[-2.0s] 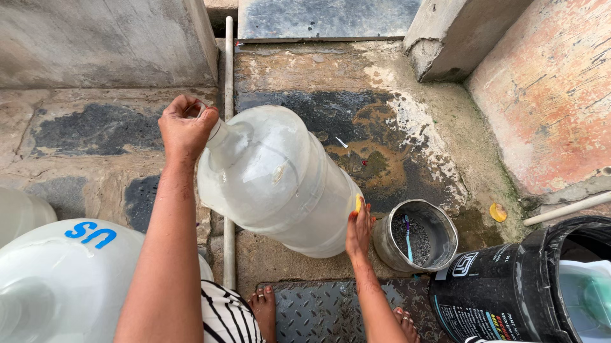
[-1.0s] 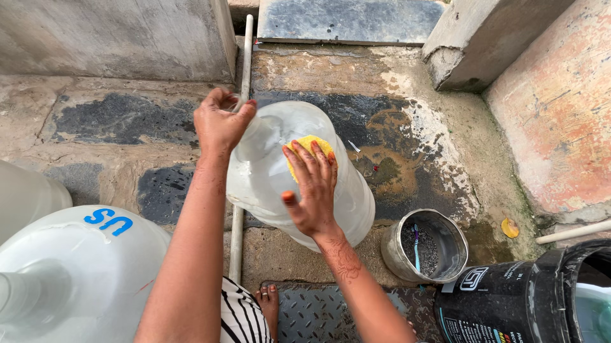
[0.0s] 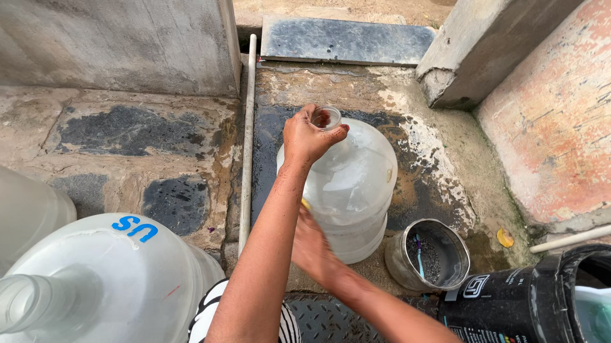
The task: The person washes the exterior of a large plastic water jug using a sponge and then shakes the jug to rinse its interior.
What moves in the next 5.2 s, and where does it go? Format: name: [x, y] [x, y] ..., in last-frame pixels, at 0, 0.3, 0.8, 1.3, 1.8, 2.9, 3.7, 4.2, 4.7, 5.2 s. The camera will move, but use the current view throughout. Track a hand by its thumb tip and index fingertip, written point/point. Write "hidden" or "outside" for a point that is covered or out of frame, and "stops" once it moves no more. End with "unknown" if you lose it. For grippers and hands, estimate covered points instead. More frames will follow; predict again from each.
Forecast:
large clear plastic water jug: [339, 186] [340, 182] [333, 171] [329, 172] [327, 175] [316, 218] [332, 198] [319, 200] [327, 195] [331, 190]
yellow sponge: [305, 205] [325, 221] [344, 211] [339, 217] [374, 175] [375, 214] [360, 187] [365, 200] [385, 226] [391, 239]
left hand: [346, 130]/[326, 120] [350, 130]/[330, 118] [325, 120]/[304, 109] [316, 116]/[295, 105] [310, 120]/[294, 112] [268, 128]/[239, 129] [285, 137]/[258, 141] [280, 144]/[256, 140] [292, 139]/[267, 134] [284, 134]/[264, 129]
right hand: [283, 246]/[278, 218] [314, 261]/[313, 231] [320, 237]/[332, 214] [315, 254]/[346, 215] [366, 212]/[378, 172] [376, 219]/[375, 207] [344, 229]/[361, 183] [367, 227]/[366, 187] [383, 239]/[388, 214] [393, 240]/[393, 236]

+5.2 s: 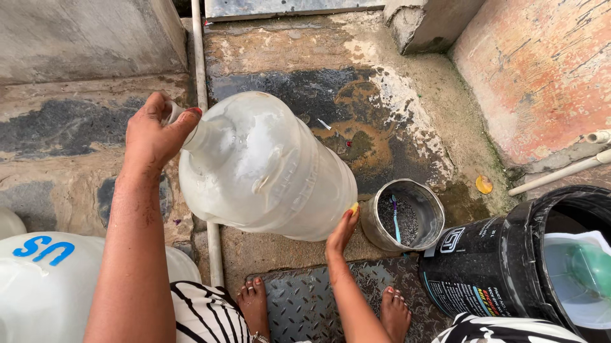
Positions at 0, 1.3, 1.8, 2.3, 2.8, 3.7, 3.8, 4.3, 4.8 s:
large clear plastic water jug: [267, 169] [252, 170] [248, 174] [248, 169] [245, 171] [254, 159] [249, 158] [249, 175] [244, 170]
yellow sponge: [354, 208] [270, 186] [197, 186] [263, 175] [297, 178] [343, 206] [341, 206] [351, 181] [319, 185]
left hand: [196, 112]/[174, 108] [201, 113]/[171, 105] [203, 113]/[172, 105] [201, 113]/[170, 104] [199, 114]/[169, 107] [183, 109]/[151, 106] [180, 108]/[147, 105] [154, 118]/[125, 124] [164, 119]/[137, 119]
right hand: [354, 209]/[358, 204] [241, 236]/[271, 181] [164, 251]/[175, 189] [229, 223]/[254, 171] [279, 209]/[304, 170] [334, 207]/[350, 198] [351, 196]/[344, 194] [349, 179]/[354, 179] [301, 201]/[327, 176]

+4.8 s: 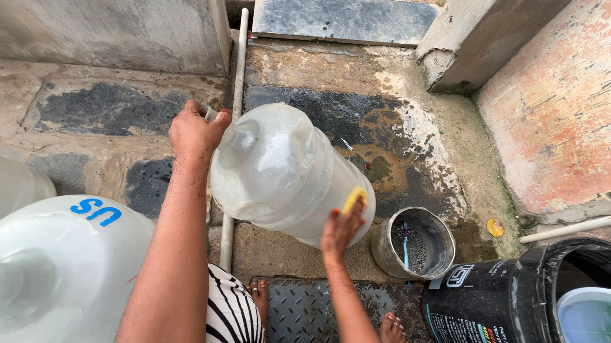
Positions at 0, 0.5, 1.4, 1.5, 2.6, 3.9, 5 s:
large clear plastic water jug: [288, 174] [297, 180] [293, 184] [294, 184] [278, 173] [267, 154] [269, 153]
yellow sponge: [354, 200] [288, 151] [276, 225] [278, 226] [369, 209] hidden hidden
left hand: [230, 117]/[205, 113] [243, 121]/[221, 112] [253, 125]/[228, 113] [252, 125]/[226, 112] [196, 116]/[166, 113] [334, 164]/[332, 150] [334, 162]/[332, 149]
right hand: [337, 211]/[361, 193] [247, 198]/[268, 149] [272, 246]/[256, 233] [274, 247]/[260, 233] [358, 205]/[369, 201] [338, 217]/[318, 212] [352, 193]/[328, 189]

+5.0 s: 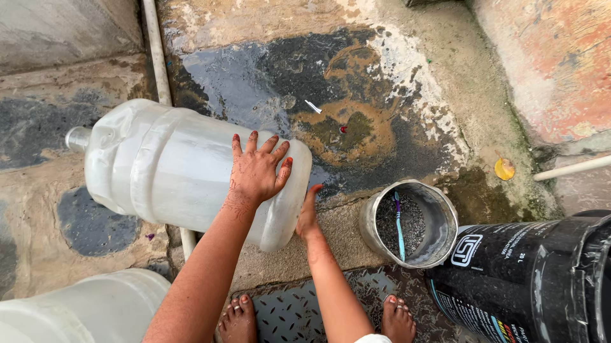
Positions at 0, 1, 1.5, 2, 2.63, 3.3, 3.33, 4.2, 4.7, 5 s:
large clear plastic water jug: [196, 171] [202, 162] [198, 164] [197, 167] [200, 174] [219, 211] [227, 209] [258, 200] [263, 190] [257, 187]
yellow sponge: hidden [282, 224] [269, 221] [300, 144] [296, 166] [304, 195] [310, 192] [247, 208] [211, 217] [285, 186]
left hand: [287, 161]/[285, 141] [292, 147]/[291, 140] [285, 134]/[287, 132] [285, 137]/[282, 136] [272, 128]/[278, 121] [221, 201]/[225, 160] [211, 209]/[211, 160] [195, 250]/[169, 195] [188, 203]/[185, 190] [195, 206]/[172, 167]
right hand: [325, 187]/[298, 180] [266, 265]/[261, 225] [251, 268]/[252, 226] [321, 140]/[297, 134] [266, 202]/[281, 166] [268, 224]/[284, 185] [274, 222]/[289, 184] [223, 249]/[241, 202] [187, 273]/[203, 216] [259, 228]/[274, 187]

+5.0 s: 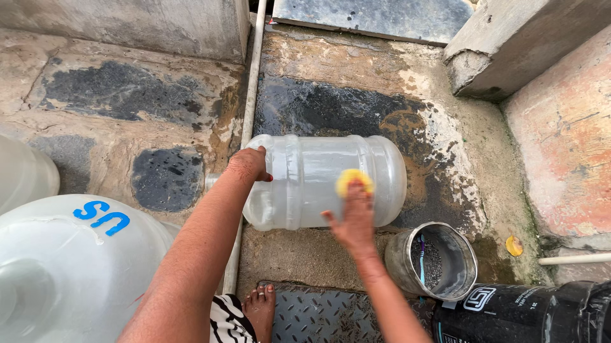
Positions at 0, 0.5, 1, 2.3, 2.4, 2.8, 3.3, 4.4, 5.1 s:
large clear plastic water jug: [322, 182] [322, 177] [323, 195] [328, 187] [330, 186] [331, 182] [332, 188] [336, 184] [330, 171]
yellow sponge: [354, 184] [408, 197] [414, 184] [316, 195] [369, 193] [413, 203] [417, 170] [292, 194] [418, 187]
left hand: [271, 181]/[260, 146] [270, 162]/[251, 163] [279, 176]/[251, 174] [278, 156]/[250, 148] [276, 155]/[247, 150] [286, 179]/[253, 181] [288, 182]/[258, 148] [292, 162]/[267, 139] [285, 175]/[250, 158]
right hand: [322, 212]/[346, 182] [401, 194]/[400, 189] [401, 170]/[421, 184] [312, 200]/[315, 191] [367, 193]/[372, 188] [425, 197]/[413, 190] [414, 166]/[422, 164] [271, 217]/[287, 186] [402, 179]/[408, 190]

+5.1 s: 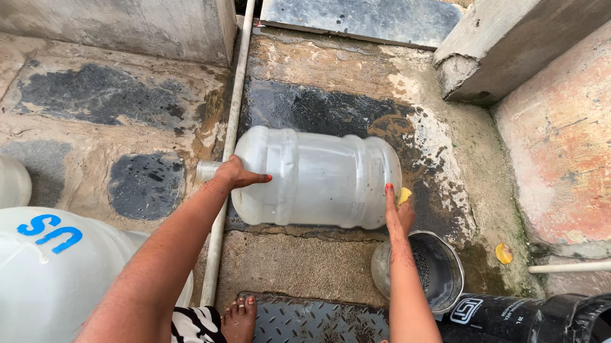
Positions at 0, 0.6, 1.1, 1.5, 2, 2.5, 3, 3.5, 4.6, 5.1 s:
large clear plastic water jug: [313, 178] [317, 192] [317, 187] [315, 193] [318, 192] [320, 182] [340, 184] [310, 233] [310, 247] [335, 242]
yellow sponge: [404, 195] [276, 196] [410, 208] [409, 186] [267, 194] [378, 190] [362, 181] [352, 198] [341, 284] [371, 230]
left hand: [267, 181]/[231, 162] [271, 165]/[243, 148] [259, 148]/[236, 148] [269, 168]/[248, 173] [271, 161]/[242, 166] [222, 179]/[222, 153] [254, 182]/[259, 157] [305, 206]/[340, 194] [357, 232]/[370, 211] [364, 200]/[356, 165]
right hand: [387, 188]/[394, 198] [249, 229]/[276, 186] [387, 207]/[408, 205] [385, 181]/[409, 192] [241, 229]/[260, 188] [350, 205]/[384, 184] [344, 195]/[368, 173] [355, 214]/[355, 185] [288, 302]/[345, 259] [300, 251]/[366, 210]

